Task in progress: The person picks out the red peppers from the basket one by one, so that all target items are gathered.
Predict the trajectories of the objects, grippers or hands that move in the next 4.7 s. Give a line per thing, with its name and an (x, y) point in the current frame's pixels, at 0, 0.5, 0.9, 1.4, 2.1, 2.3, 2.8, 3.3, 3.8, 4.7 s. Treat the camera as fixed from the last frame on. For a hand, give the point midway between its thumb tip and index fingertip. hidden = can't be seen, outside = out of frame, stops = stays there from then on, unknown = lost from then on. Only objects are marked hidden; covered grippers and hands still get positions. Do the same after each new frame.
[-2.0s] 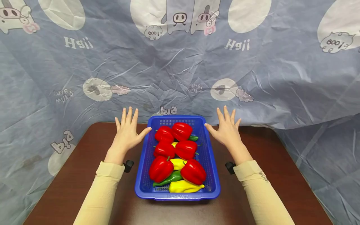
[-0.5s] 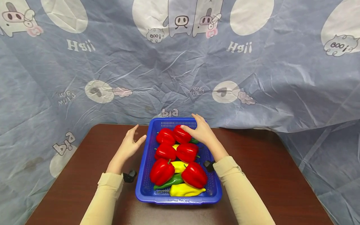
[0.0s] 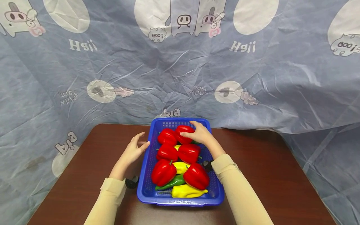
red bell pepper: (184, 134) (185, 134) (185, 133) (189, 127) (220, 125) (225, 133) (230, 148) stops
right hand: (190, 127) (191, 132) (191, 132) (196, 124) (230, 125) (234, 132) (240, 148) (244, 148) (245, 147) (239, 129)

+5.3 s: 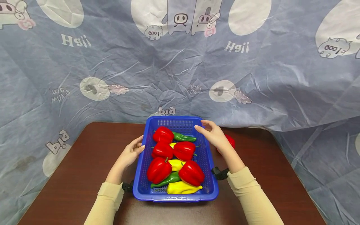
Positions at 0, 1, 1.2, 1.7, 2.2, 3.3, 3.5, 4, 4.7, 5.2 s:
red bell pepper: (184, 151) (184, 150) (184, 150) (184, 150) (187, 139) (233, 124) (240, 127) (246, 138) (243, 145) (241, 145)
right hand: (203, 124) (186, 144) (187, 145) (188, 145) (193, 134) (242, 122) (248, 126) (257, 137) (252, 144) (253, 144)

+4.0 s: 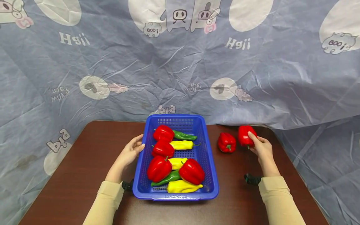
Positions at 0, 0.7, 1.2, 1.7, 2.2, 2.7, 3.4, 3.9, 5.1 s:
red bell pepper: (247, 136) (243, 143) stops
right hand: (258, 136) (254, 143) (254, 142) (255, 142) (259, 130) (241, 122) (203, 148) (190, 162) (189, 169)

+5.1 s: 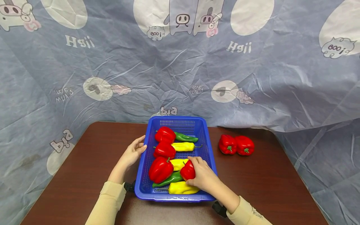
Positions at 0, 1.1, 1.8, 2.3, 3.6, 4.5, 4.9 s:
red bell pepper: (191, 172) (218, 148) (236, 153) (235, 160) (232, 163) stops
right hand: (191, 170) (223, 141) (243, 148) (242, 155) (239, 158) (233, 139) (210, 133)

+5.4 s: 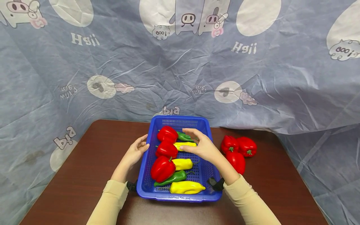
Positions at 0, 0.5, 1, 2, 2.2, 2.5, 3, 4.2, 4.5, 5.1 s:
red bell pepper: (163, 169) (163, 169) (163, 169) (163, 169) (163, 167) (168, 155) (188, 142) (253, 148) (256, 158) (255, 167)
right hand: (185, 138) (170, 149) (163, 162) (165, 164) (166, 161) (173, 151) (195, 137) (263, 147) (265, 158) (265, 166)

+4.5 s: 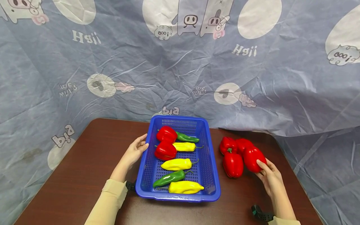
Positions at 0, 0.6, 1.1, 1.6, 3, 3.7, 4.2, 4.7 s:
red bell pepper: (255, 159) (254, 168) stops
right hand: (264, 159) (263, 167) (264, 169) (263, 169) (265, 145) (223, 127) (198, 127) (179, 133)

